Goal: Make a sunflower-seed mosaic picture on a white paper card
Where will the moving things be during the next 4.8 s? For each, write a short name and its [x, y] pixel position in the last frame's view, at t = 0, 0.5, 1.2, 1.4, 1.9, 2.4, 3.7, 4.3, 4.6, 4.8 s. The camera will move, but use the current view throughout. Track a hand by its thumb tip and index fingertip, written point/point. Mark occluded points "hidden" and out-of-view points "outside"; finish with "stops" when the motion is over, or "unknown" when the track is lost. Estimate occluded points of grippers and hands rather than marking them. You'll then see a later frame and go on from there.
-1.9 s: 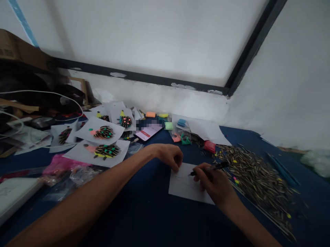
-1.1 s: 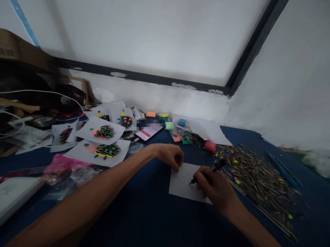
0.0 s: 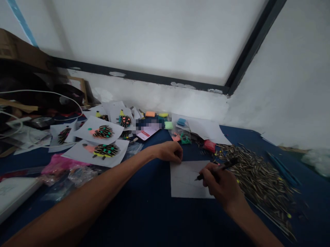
white paper card with outline drawing: [192, 179] [187, 171] [185, 175] stops
black pen: [217, 169] [220, 170] [223, 167] [225, 167] [208, 173] stops
left hand: [178, 163]/[179, 163] [176, 155]/[177, 156] [178, 163]/[186, 160] [175, 175]/[188, 160] [179, 171]/[188, 159] [180, 159]/[183, 158] [173, 179]/[189, 157] stops
right hand: [203, 169]/[202, 179] [200, 169]/[199, 174] [202, 165]/[203, 170] [203, 164]/[204, 170] [188, 173]/[189, 179] stops

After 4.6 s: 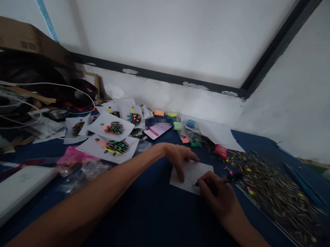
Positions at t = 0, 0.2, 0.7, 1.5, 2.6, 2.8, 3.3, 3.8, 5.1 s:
black pen: [219, 180] [219, 180] [226, 179] [224, 181] [224, 180] [225, 180] [235, 177] [235, 175] [230, 177]
left hand: [183, 184]/[199, 161] [183, 183]/[199, 162] [184, 184]/[199, 161] [184, 183]/[199, 161] [184, 183]/[199, 161] [184, 183]/[199, 161] [187, 181]/[198, 161] [191, 164]/[196, 159] [189, 178]/[198, 158]
right hand: [198, 180]/[198, 186] [198, 179]/[199, 185] [203, 177]/[204, 184] [204, 180]/[205, 188] [204, 180]/[206, 188] [204, 178]/[206, 187] [211, 174]/[214, 185] [213, 175]/[217, 185] [211, 177]/[214, 187]

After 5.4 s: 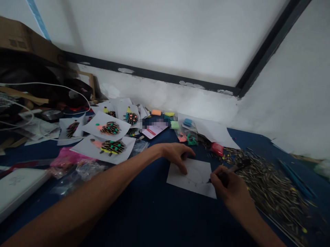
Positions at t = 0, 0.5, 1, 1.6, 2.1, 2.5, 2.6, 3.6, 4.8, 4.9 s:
black pen: [229, 172] [225, 171] [220, 178] stops
left hand: [187, 175]/[195, 156] [190, 151]/[193, 151] [187, 162]/[188, 156] [187, 163]/[186, 159] [188, 161]/[186, 159] [188, 161]/[186, 160] [188, 162]/[186, 160] [188, 155]/[187, 155] [186, 149]/[189, 141] [186, 150]/[189, 144]
right hand: [211, 173]/[214, 183] [216, 177]/[225, 188] [218, 185]/[231, 198] [218, 183]/[228, 194] [217, 179]/[225, 192] [217, 180]/[227, 191] [216, 180]/[225, 191] [221, 180]/[227, 190] [224, 180]/[226, 187] [224, 180]/[226, 187]

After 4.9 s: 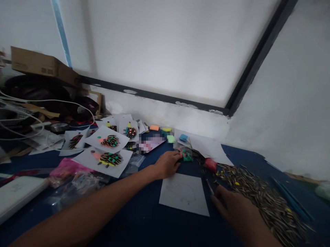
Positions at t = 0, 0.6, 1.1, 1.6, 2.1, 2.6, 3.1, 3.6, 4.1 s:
small clear bag of salmon-pink clay: [179, 151] [180, 157] [179, 144] [198, 162] [198, 175] [200, 181] [200, 181] [201, 183] [202, 184]
left hand: [180, 164]/[183, 159] [179, 163]/[183, 158] [175, 147]/[179, 145] [196, 159]/[192, 160] [206, 169]/[202, 173] [206, 169]/[203, 182] [206, 175]/[206, 178] [206, 176]/[201, 183] [208, 180]/[203, 183]
right hand: [215, 196]/[218, 204] [216, 195]/[219, 204] [216, 196]/[218, 203] [216, 180]/[211, 178] [213, 180]/[208, 183] [213, 182]/[218, 186] [207, 183]/[204, 178] [209, 182]/[206, 180] [207, 184]/[204, 178]

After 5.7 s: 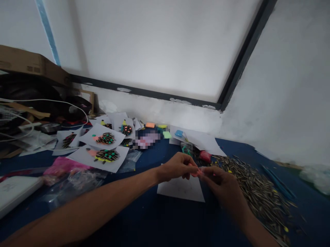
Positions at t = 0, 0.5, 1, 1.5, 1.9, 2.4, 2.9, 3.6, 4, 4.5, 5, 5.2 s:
small clear bag of salmon-pink clay: [197, 172] [197, 169] [197, 172] [196, 172] [196, 170] [197, 168] [197, 165] [199, 169] [195, 169] [194, 164] stops
left hand: [203, 171]/[199, 173] [203, 172]/[199, 176] [205, 170]/[201, 180] [207, 172]/[198, 175] [205, 169]/[201, 173] [206, 171]/[203, 170] [206, 168]/[200, 172] [203, 171]/[199, 170] [202, 174]/[197, 178] [200, 162]/[195, 169] [198, 157]/[193, 167] [200, 159]/[195, 169]
right hand: [198, 173]/[198, 172] [201, 172]/[199, 170] [200, 172]/[199, 171] [200, 173]/[199, 173] [200, 172]/[198, 170] [201, 171]/[201, 171] [201, 170]/[201, 170] [201, 171]/[200, 172] [199, 173]/[199, 175] [210, 163]/[211, 166] [209, 164]/[208, 166] [204, 167]/[204, 168]

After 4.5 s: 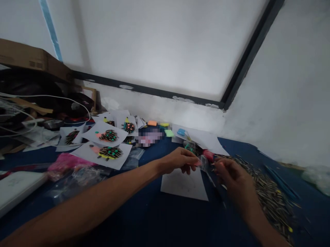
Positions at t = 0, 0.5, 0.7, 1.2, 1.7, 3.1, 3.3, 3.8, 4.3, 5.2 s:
white paper card with outline drawing: [184, 181] [184, 181] [184, 181] [184, 181] [184, 181] [188, 191] [186, 182] [188, 175] [187, 178] [188, 183]
black pen: [214, 185] [214, 185] [214, 185] [214, 185] [214, 185] [214, 185] [214, 185] [211, 182] [215, 169] [203, 167]
small clear bag of salmon-pink clay: [200, 163] [198, 162] [199, 163] [199, 167] [183, 149] [186, 149] stops
tiny pinch of salmon-pink clay: [216, 164] [213, 165] [212, 166] [212, 166] [211, 167] [194, 179] [210, 173] hidden hidden hidden
left hand: [205, 161]/[199, 168] [203, 156]/[197, 166] [205, 158]/[199, 168] [205, 158]/[198, 167] [181, 145]/[181, 145] [178, 173]/[182, 172] [178, 166]/[183, 165] [185, 160]/[188, 161] [181, 168]/[182, 167] [186, 172]/[186, 168]
right hand: [216, 162]/[216, 165] [214, 164]/[213, 165] [209, 166]/[208, 167] [203, 170]/[209, 179] [211, 167]/[209, 166] [196, 181]/[193, 182] [212, 171]/[209, 171] [214, 179]/[218, 186] [209, 171]/[213, 181] [196, 167]/[193, 175]

